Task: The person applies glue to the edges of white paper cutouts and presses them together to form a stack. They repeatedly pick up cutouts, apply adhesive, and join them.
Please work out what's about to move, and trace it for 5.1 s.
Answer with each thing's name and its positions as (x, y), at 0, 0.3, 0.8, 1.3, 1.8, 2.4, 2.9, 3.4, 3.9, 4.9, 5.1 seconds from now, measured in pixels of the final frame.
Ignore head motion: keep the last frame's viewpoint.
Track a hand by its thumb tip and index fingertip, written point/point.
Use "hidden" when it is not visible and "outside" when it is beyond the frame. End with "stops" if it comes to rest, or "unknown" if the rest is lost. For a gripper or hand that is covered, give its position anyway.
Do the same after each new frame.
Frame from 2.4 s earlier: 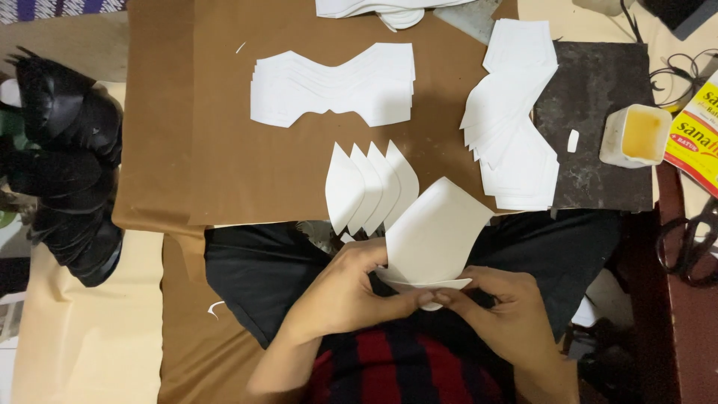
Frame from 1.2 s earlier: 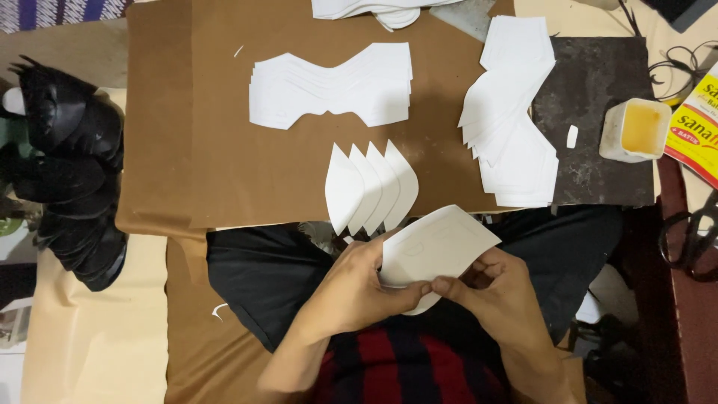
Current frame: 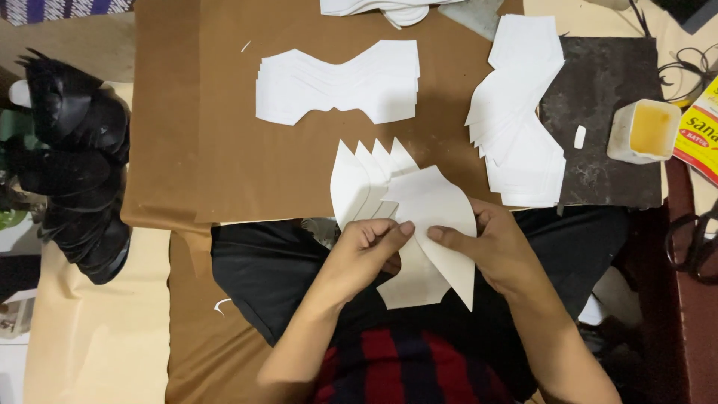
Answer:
left hand: (411, 226)/(403, 255) (422, 244)/(399, 259) (407, 227)/(399, 242) (413, 225)/(406, 238) (423, 230)/(406, 257) (414, 217)/(416, 249) (427, 228)/(413, 252) (419, 216)/(425, 238) (443, 231)/(434, 241) (416, 218)/(416, 214) (431, 235)/(423, 231)
right hand: (423, 228)/(427, 212) (423, 231)/(429, 209) (435, 244)/(440, 217) (437, 244)/(445, 214) (436, 224)/(429, 210) (432, 242)/(438, 211) (434, 234)/(437, 211) (433, 232)/(436, 204) (442, 235)/(446, 208) (438, 254)/(441, 234) (438, 243)/(435, 235)

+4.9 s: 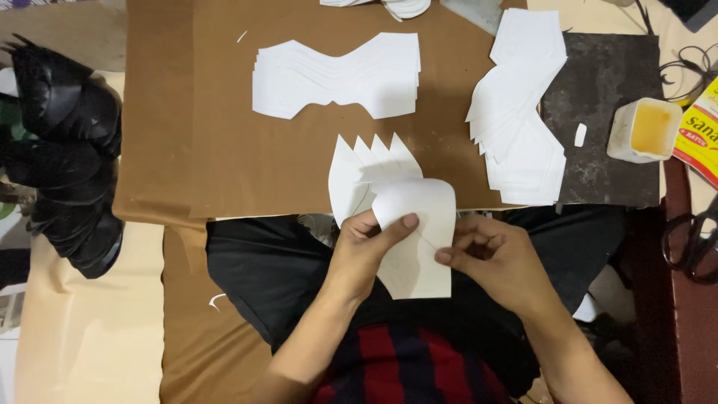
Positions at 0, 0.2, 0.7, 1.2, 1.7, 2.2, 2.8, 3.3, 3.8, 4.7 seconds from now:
white butterfly-shaped cutout with glued patch: (415, 230) (421, 229) (415, 222) (446, 207) (443, 219) (425, 221) (409, 232) (399, 223) (394, 231) (414, 224)
left hand: (415, 217)/(416, 212) (430, 234)/(422, 230) (398, 209)/(389, 233) (417, 251)/(414, 242) (409, 262)/(392, 259) (409, 235)/(399, 257) (423, 239)/(412, 230) (402, 218)/(399, 213) (412, 234)/(405, 224) (410, 229)/(406, 232)
right hand: (437, 253)/(440, 233) (436, 242)/(433, 234) (415, 259)/(426, 224) (424, 243)/(428, 216) (447, 235)/(460, 223) (431, 227)/(422, 215) (414, 240)/(417, 227) (412, 243)/(416, 241) (414, 246)/(418, 250) (413, 254)/(414, 245)

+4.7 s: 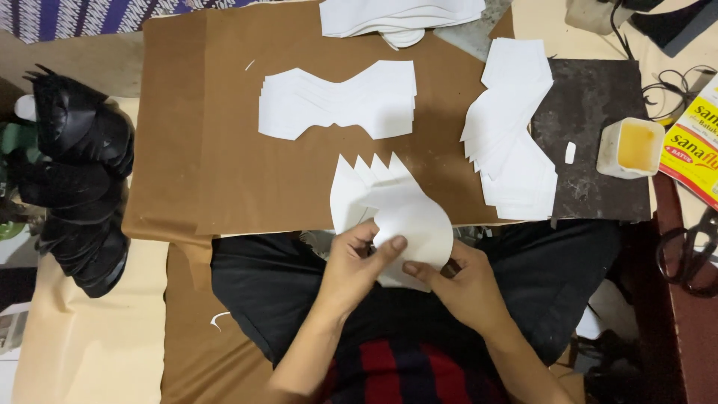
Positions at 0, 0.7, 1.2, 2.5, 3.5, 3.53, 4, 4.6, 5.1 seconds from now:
white butterfly-shaped cutout with glued patch: (413, 236) (435, 229) (437, 235) (423, 183) outside stops
white leaf-shaped cutout: (403, 174) (403, 174) (403, 174) (403, 174) (403, 174) (403, 174) (381, 141) (414, 154) (427, 143)
white leaf-shaped cutout: (381, 172) (381, 172) (381, 172) (381, 172) (381, 172) (381, 172) (381, 172) (414, 183) (411, 195)
left hand: (409, 238)/(405, 242) (411, 258)/(405, 248) (425, 278)/(411, 256) (350, 184)/(354, 179) (333, 97)/(336, 94) (334, 109)/(337, 104) (380, 213)/(378, 198) (366, 200)/(370, 188) (416, 182)/(405, 196)
right hand: (413, 264)/(413, 256) (418, 255)/(423, 234) (437, 256)/(438, 242) (475, 188)/(467, 167) (440, 66)/(445, 61) (436, 80)/(440, 75) (404, 204)/(425, 181) (448, 178)/(462, 166) (444, 183)/(456, 168)

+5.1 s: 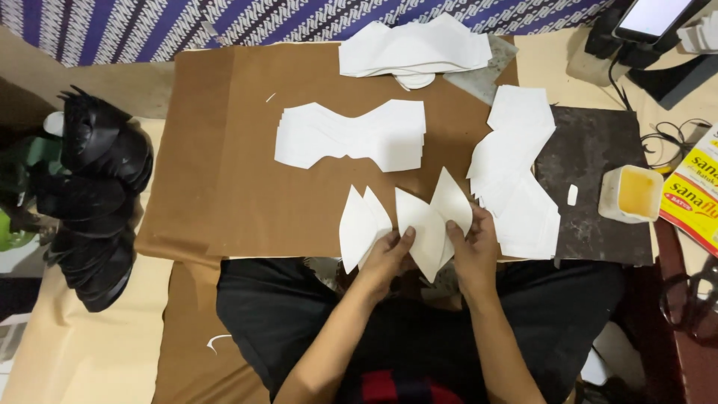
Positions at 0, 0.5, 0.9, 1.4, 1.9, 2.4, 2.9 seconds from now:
white butterfly-shaped cutout: (350, 136) (350, 136) (350, 136) (350, 136) (351, 132) (422, 226) (420, 254)
white leaf-shaped cutout: (451, 209) (480, 218) (428, 226) (440, 237) (443, 235) (432, 325) (464, 306)
white leaf-shaped cutout: (420, 231) (419, 224) (415, 214) stops
left hand: (424, 218)/(412, 230) (413, 218)/(400, 212) (426, 213)/(421, 215) (342, 156)/(333, 163) (300, 143)/(293, 140) (395, 178)/(403, 171) (407, 256)/(419, 249)
right hand: (451, 221)/(463, 207) (474, 223)/(502, 210) (423, 252)/(423, 229) (424, 238)/(436, 230) (435, 236)/(436, 226) (420, 325)/(419, 323) (443, 316)/(445, 285)

